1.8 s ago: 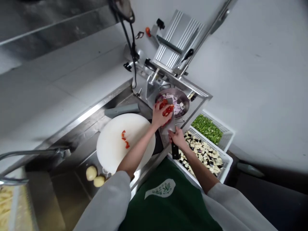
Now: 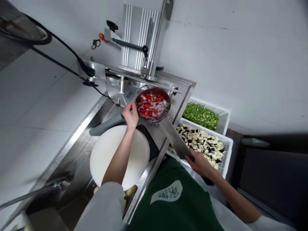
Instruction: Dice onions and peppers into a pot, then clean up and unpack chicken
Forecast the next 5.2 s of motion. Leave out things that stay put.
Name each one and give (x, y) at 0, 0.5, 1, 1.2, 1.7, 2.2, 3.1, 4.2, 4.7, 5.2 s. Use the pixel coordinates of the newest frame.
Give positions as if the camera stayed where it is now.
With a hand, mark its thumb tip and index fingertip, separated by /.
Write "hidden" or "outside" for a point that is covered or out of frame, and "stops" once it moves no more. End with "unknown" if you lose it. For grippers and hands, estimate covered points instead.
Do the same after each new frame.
cleaver with black handle: (175, 139) (148, 157) (146, 150) (145, 149) (135, 160) (137, 162) (132, 145) hidden hidden (133, 145)
small piece of red pepper: hidden (143, 111) (135, 117) (111, 151) (122, 165) (119, 168) (126, 133) hidden hidden hidden
left hand: (136, 101)/(138, 99) (151, 114)/(148, 112) (134, 119)/(131, 118) (112, 151)/(110, 152) (124, 165)/(124, 164) (120, 169)/(120, 166) (130, 134)/(129, 131) unknown
right hand: (185, 153)/(185, 154) (168, 162)/(165, 160) (167, 159)/(163, 157) (162, 156)/(161, 156) (150, 163)/(151, 161) (150, 163)/(153, 162) (149, 153)/(146, 149) (191, 117)/(196, 112) (200, 115)/(201, 115) (211, 107)/(213, 107)

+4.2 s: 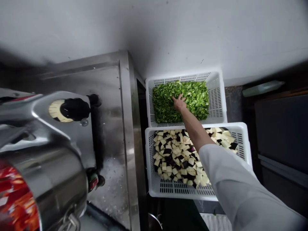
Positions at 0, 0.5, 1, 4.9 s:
right hand: (169, 108)/(172, 97) (178, 102)/(180, 100) (185, 98)/(190, 92) unknown

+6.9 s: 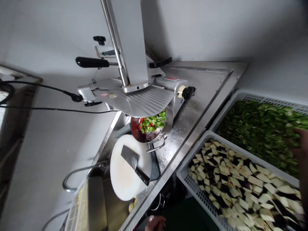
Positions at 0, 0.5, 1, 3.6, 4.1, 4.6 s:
two-handled steel pot: (149, 126) (149, 126) (149, 126) (116, 196) (116, 191) (114, 196)
handful of chopped green pepper: hidden (196, 140) (158, 120) (128, 181) stops

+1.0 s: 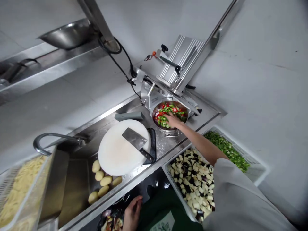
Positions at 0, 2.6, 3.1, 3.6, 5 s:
two-handled steel pot: (170, 116) (114, 167) (113, 163) stops
handful of chopped green pepper: (166, 119) (125, 158) stops
left hand: (141, 200)/(143, 197) outside unknown
right hand: (167, 121)/(166, 114) (113, 186)/(117, 183) (111, 177)/(115, 170) (35, 161)/(39, 158) (75, 154)/(79, 153)

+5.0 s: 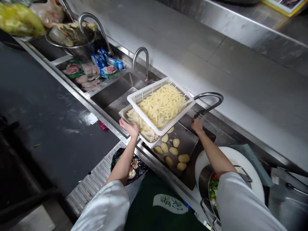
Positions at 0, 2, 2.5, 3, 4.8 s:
right hand: (193, 123)/(191, 122) (181, 154)/(180, 154) (177, 117)/(171, 120) (174, 115)/(173, 118) (159, 102)/(159, 101)

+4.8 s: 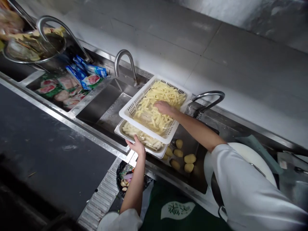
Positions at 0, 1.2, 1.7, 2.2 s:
left hand: (134, 133)/(127, 133) (139, 150)/(137, 147) stops

